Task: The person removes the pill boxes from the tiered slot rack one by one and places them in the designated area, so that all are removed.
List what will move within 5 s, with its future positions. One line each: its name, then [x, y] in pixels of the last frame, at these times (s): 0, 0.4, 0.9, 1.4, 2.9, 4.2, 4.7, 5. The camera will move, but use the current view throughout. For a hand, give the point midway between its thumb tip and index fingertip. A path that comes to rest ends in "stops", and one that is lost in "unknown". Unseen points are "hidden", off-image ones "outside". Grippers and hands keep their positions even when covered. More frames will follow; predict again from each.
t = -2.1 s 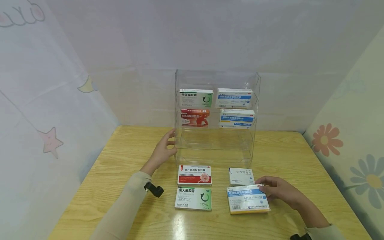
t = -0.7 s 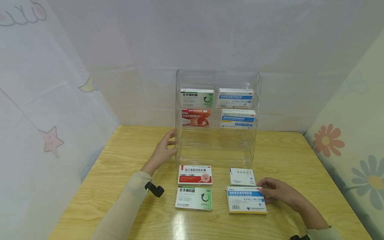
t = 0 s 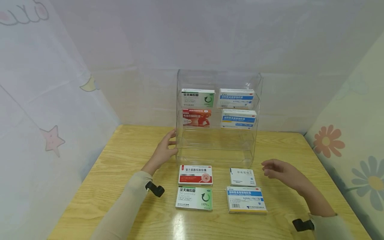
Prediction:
blue and white pill box with yellow stripe: [238, 119] [238, 119] [238, 119] [238, 119] [238, 120] [248, 128] [251, 139] [253, 145]
right hand: [259, 168] [258, 149] [254, 126] [251, 117] [242, 115] [253, 120] [256, 133] [259, 138]

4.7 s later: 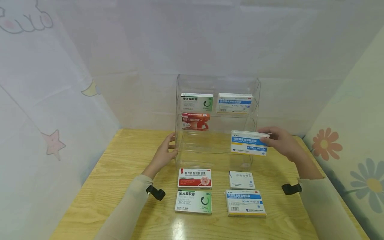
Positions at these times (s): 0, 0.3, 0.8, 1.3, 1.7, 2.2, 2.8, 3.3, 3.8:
blue and white pill box with yellow stripe: [250, 143] [252, 148] [260, 157] [270, 166] [275, 172] [280, 178] [278, 179] [279, 179] [285, 179]
right hand: [254, 136] [257, 141] [266, 149] [276, 157] [282, 162] [284, 167] [280, 168] [282, 169] [280, 159]

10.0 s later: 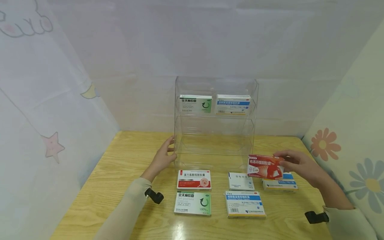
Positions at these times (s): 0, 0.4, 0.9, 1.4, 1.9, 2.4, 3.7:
red pill box: [266, 167] [277, 182] [287, 199] [286, 202] stops
right hand: [273, 159] [285, 173] [291, 188] [289, 193] [292, 194] [285, 167] [253, 110]

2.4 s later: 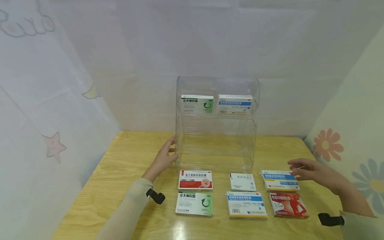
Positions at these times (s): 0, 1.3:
right hand: [287, 167] [255, 110]

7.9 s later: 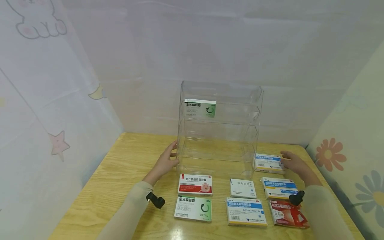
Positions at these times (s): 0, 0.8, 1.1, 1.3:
right hand: [276, 156] [270, 131] [258, 122] [253, 120]

